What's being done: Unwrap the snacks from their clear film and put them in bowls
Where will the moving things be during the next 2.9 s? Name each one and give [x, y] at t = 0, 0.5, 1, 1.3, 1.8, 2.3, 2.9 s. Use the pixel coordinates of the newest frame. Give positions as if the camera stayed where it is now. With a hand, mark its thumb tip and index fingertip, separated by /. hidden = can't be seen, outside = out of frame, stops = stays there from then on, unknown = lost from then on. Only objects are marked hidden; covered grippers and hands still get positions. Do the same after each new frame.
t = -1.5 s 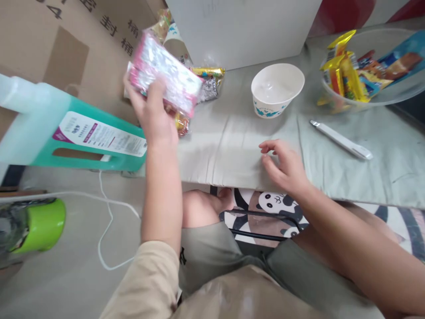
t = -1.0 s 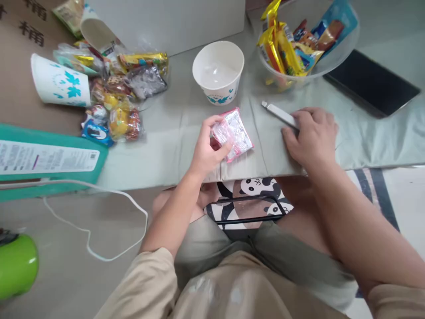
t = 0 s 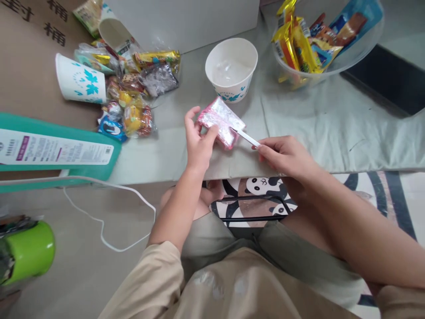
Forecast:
pink snack packs: [222, 122] [245, 127] [238, 132] [243, 132] [238, 133] [235, 153] [235, 153]
clear plastic film: [222, 122] [244, 127] [227, 133] [235, 134] [230, 134] [228, 149] [231, 161]
white utility knife: [252, 141] [294, 114] [307, 117] stops
left hand: [217, 122]/[200, 108] [234, 133]/[221, 126] [215, 125]/[210, 122] [207, 126]/[204, 127] [219, 144]/[213, 138] [214, 163]/[215, 162] [215, 178]/[208, 182]
right hand: [255, 148]/[264, 163] [301, 119]/[297, 117] [250, 134]/[246, 128] [275, 125]/[274, 125] [259, 142]/[256, 139] [255, 167]/[255, 164] [269, 163]/[267, 146]

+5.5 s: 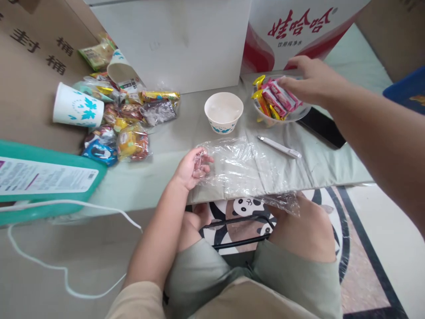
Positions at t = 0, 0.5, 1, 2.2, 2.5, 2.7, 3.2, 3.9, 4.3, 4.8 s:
clear plastic film: [244, 168] [224, 161] [226, 166] [213, 168] [222, 163] [220, 162] [227, 166] [227, 161] [229, 158] [224, 165]
left hand: [202, 149]/[204, 155] [200, 152]/[198, 157] [202, 172]/[200, 169] [186, 175]/[186, 172] [196, 184]/[191, 179] [184, 171]/[180, 173] [193, 162]/[190, 164] [187, 148]/[186, 157] [196, 146]/[189, 142] [204, 154]/[195, 139]
right hand: [276, 81]/[291, 64] [228, 202]/[219, 178] [232, 190]/[228, 190] [242, 185]/[240, 180] [262, 165]/[259, 168] [266, 163]/[258, 168] [267, 154]/[260, 166] [268, 149]/[265, 162] [268, 153]/[271, 140] [245, 180]/[232, 175]

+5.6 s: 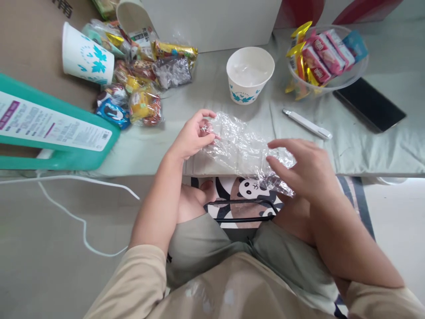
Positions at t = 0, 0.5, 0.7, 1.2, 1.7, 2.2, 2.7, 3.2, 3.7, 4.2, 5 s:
clear plastic film: [244, 151] [245, 175] [240, 172] [249, 132] [248, 129] [252, 127] [246, 137] [249, 137] [248, 133] [250, 122] [248, 129]
left hand: [215, 137]/[216, 119] [223, 148]/[224, 127] [219, 146]/[218, 125] [231, 110]/[234, 118] [239, 125]/[234, 118] [235, 129]/[238, 113] [222, 118]/[227, 127] [234, 134]/[234, 132] [232, 123]/[231, 123] [237, 128]/[237, 125] [231, 129]/[228, 118]
right hand: [268, 158]/[265, 149] [233, 154]/[234, 137] [233, 155]/[231, 131] [257, 120]/[255, 121] [260, 130]/[250, 126] [259, 132]/[251, 115] [258, 128]/[255, 114] [269, 119]/[273, 99] [264, 121]/[268, 107] [256, 127]/[257, 127] [257, 130]/[264, 120]

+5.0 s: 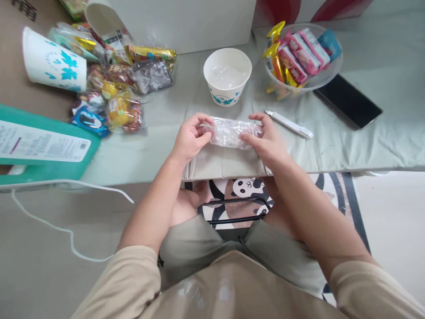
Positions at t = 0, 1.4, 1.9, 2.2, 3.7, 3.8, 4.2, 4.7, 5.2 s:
yellow snack bars: [153, 54] [153, 54] [153, 54] [153, 54] [224, 115] [227, 129] [216, 136] [225, 128] [225, 132]
clear plastic film: [153, 51] [153, 51] [153, 51] [153, 51] [235, 99] [230, 116] [217, 128] [228, 125] [225, 130]
left hand: [212, 134]/[209, 123] [233, 85]/[240, 78] [239, 80]/[240, 82] [138, 16]/outside [204, 120]/[203, 106] [208, 130]/[207, 123] [212, 130]/[208, 109] [230, 144]/[230, 122] [228, 136]/[226, 127]
right hand: [238, 134]/[245, 123] [253, 124]/[250, 121] [238, 125]/[233, 126] [229, 125]/[226, 127] [244, 113]/[217, 118] [244, 121]/[220, 119] [223, 137]/[225, 137] [230, 136]/[231, 120] [248, 129]/[241, 124]

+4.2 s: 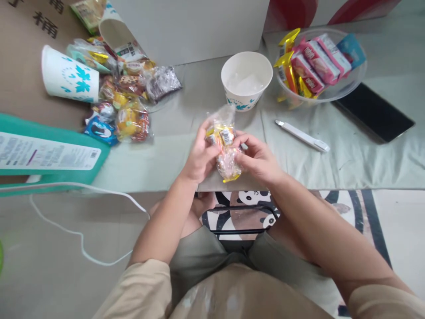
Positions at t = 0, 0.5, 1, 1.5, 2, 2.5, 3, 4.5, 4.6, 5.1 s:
white utility knife: [303, 136] [303, 136] [303, 136] [290, 140] [240, 140] [238, 158] [290, 131] [297, 132] stops
yellow snack bars: [224, 151] [233, 141] [232, 144] [228, 138] [230, 135] [190, 123] [219, 146] stops
clear plastic film: [224, 142] [236, 137] [232, 142] [228, 137] [230, 133] [186, 118] [236, 148] [222, 134] [217, 132] [219, 139]
left hand: [219, 144]/[216, 120] [238, 158]/[238, 135] [236, 148]/[234, 138] [230, 137]/[226, 132] [230, 137]/[225, 131] [176, 116]/[170, 113] [222, 141]/[207, 121] [178, 122]/[174, 113] [187, 126]/[185, 119] [196, 158]/[199, 154]
right hand: [231, 154]/[233, 150] [238, 149]/[240, 131] [258, 142]/[250, 136] [285, 138]/[277, 136] [234, 143]/[234, 147] [237, 163]/[236, 166] [287, 138]/[283, 126] [269, 109]/[263, 107] [249, 123]/[242, 120] [250, 156]/[245, 157]

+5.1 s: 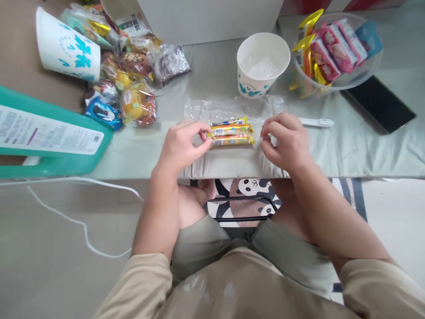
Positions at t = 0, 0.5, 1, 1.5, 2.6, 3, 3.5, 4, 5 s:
yellow snack bars: [231, 133] [226, 137] [245, 134] [272, 123] outside outside [405, 42] outside [388, 52]
clear plastic film: [232, 124] [233, 135] [224, 137] [238, 133] [249, 131] [248, 130] [249, 129] [247, 133] [250, 135]
left hand: [208, 143]/[211, 139] [210, 140]/[205, 141] [201, 113]/[199, 119] [216, 110]/[222, 119] [209, 99]/[209, 111] [211, 100]/[209, 112] [215, 100]/[211, 111] [213, 101]/[211, 112] [221, 104]/[216, 114]
right hand: [261, 142]/[256, 143] [232, 150]/[225, 127] [241, 143]/[241, 131] [252, 134]/[257, 125] [424, 14]/[420, 6] [422, 23]/outside [375, 74]/[389, 39] outside [401, 26]/outside

